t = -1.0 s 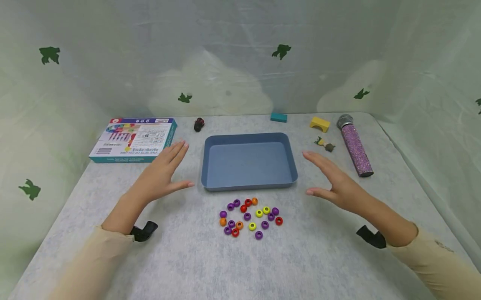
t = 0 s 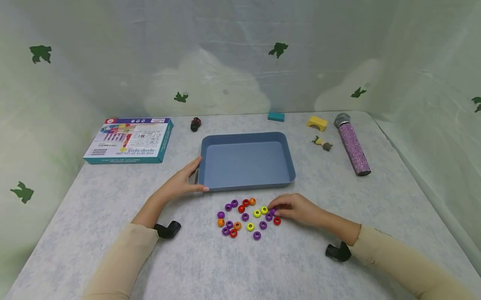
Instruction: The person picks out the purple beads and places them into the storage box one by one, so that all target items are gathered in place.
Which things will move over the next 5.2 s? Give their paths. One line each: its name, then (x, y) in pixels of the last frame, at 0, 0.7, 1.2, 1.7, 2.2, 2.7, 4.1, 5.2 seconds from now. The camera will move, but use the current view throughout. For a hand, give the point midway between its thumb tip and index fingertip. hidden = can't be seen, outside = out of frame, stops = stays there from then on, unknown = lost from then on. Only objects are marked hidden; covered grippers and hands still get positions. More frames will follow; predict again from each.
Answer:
purple bead: (273, 212) (263, 162) stops
purple bead: (268, 217) (268, 217) (268, 217) (268, 217) (268, 217) (269, 217) (265, 173) (267, 173)
right hand: (264, 210) (255, 162) (253, 165) (256, 170) (262, 210) (260, 217) (256, 171) (254, 226)

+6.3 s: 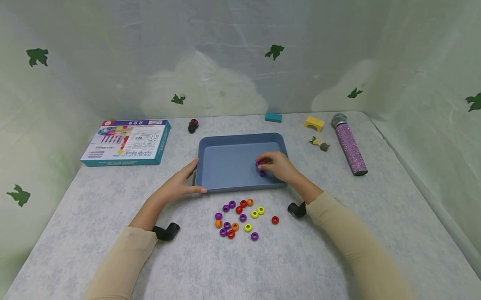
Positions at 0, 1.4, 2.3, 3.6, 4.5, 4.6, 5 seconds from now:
purple bead: (255, 236) (255, 236) (257, 189) (261, 170) stops
purple bead: (243, 217) (243, 217) (243, 217) (243, 217) (242, 214) (242, 204) (254, 162)
right hand: (250, 164) (247, 225) (251, 191) (242, 193) (233, 214) (234, 204) (247, 162)

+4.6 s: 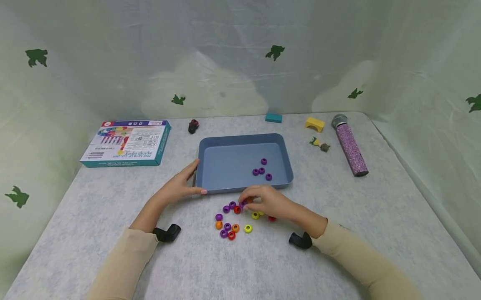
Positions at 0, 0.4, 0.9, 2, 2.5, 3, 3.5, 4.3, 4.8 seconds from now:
purple bead: (242, 205) (255, 163) (255, 166) (261, 145) stops
purple bead: (232, 205) (232, 205) (232, 205) (233, 205) (230, 204) (248, 165) (250, 173) stops
right hand: (235, 205) (247, 163) (247, 165) (221, 207) (222, 204) (239, 166) (241, 171) (219, 200) (217, 209)

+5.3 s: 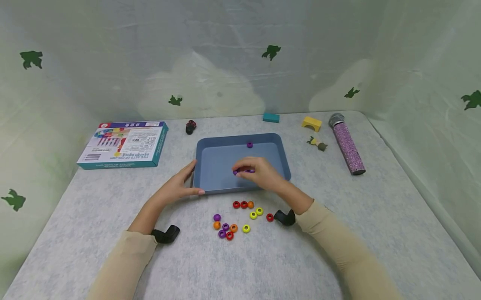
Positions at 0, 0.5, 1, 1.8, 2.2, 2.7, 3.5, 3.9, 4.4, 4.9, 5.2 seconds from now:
purple bead: (235, 172) (254, 164) stops
purple bead: (217, 217) (217, 217) (217, 217) (217, 217) (217, 215) (244, 165) (253, 169) stops
purple bead: (225, 227) (225, 227) (225, 227) (225, 227) (225, 227) (225, 227) (225, 227) (225, 227) (225, 227) (225, 226) (228, 201)
right hand: (228, 173) (245, 163) (241, 165) (209, 216) (209, 215) (237, 167) (244, 167) (229, 191) (216, 225) (216, 227) (222, 202)

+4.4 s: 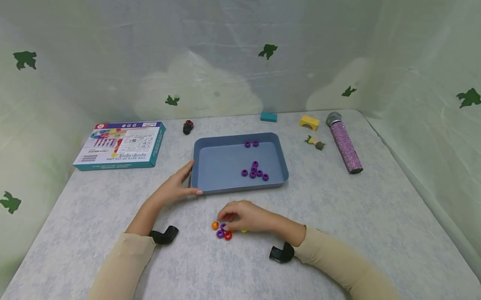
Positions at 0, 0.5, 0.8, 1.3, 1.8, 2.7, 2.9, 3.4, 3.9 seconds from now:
purple bead: (223, 226) (223, 226) (226, 201) (247, 164) (248, 169) (248, 169) (248, 169) (248, 169) hidden
right hand: (214, 225) (214, 227) (220, 202) (239, 164) (238, 167) (212, 230) stops

